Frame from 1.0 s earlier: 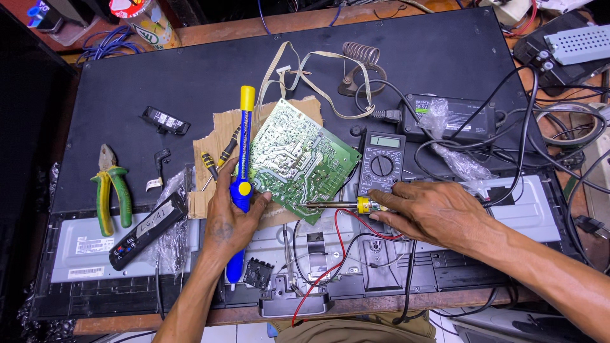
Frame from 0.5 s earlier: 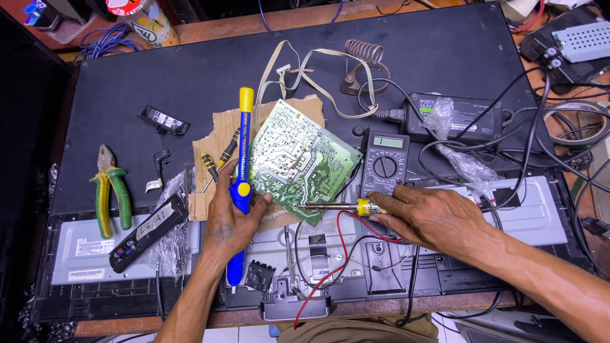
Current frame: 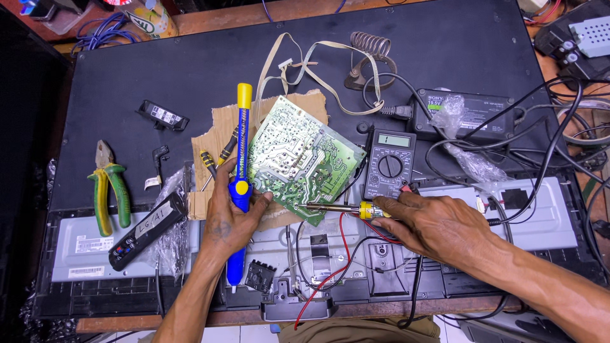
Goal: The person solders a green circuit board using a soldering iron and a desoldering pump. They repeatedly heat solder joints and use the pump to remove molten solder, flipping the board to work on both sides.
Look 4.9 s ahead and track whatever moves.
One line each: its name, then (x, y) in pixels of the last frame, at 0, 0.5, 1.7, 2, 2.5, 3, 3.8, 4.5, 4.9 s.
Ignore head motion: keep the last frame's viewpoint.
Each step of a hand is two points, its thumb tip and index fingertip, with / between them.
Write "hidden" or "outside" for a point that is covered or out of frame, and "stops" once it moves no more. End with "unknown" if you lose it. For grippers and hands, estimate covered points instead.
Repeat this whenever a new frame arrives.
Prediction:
blue and yellow desoldering pump: (240, 186) (241, 187) (324, 302) (352, 308) (282, 296) (147, 183) (182, 184) (184, 186) (187, 184)
yellow-handled soldering iron: (368, 211) (371, 209) (358, 198) (326, 230) (368, 199) (362, 204) (355, 202) stops
left hand: (268, 197)/(240, 161) (269, 198)/(239, 162) (311, 320)/(320, 284) (352, 321)/(357, 291) (300, 338)/(291, 286) (161, 228)/(167, 144) (203, 224)/(203, 153) (209, 230)/(210, 154) (209, 228)/(210, 153)
right hand: (383, 223)/(376, 203) (384, 221)/(377, 202) (374, 216)/(356, 203) (342, 251)/(328, 236) (382, 213)/(388, 191) (375, 219)/(383, 203) (369, 212)/(380, 199) (371, 211)/(381, 197) (368, 211)/(373, 193)

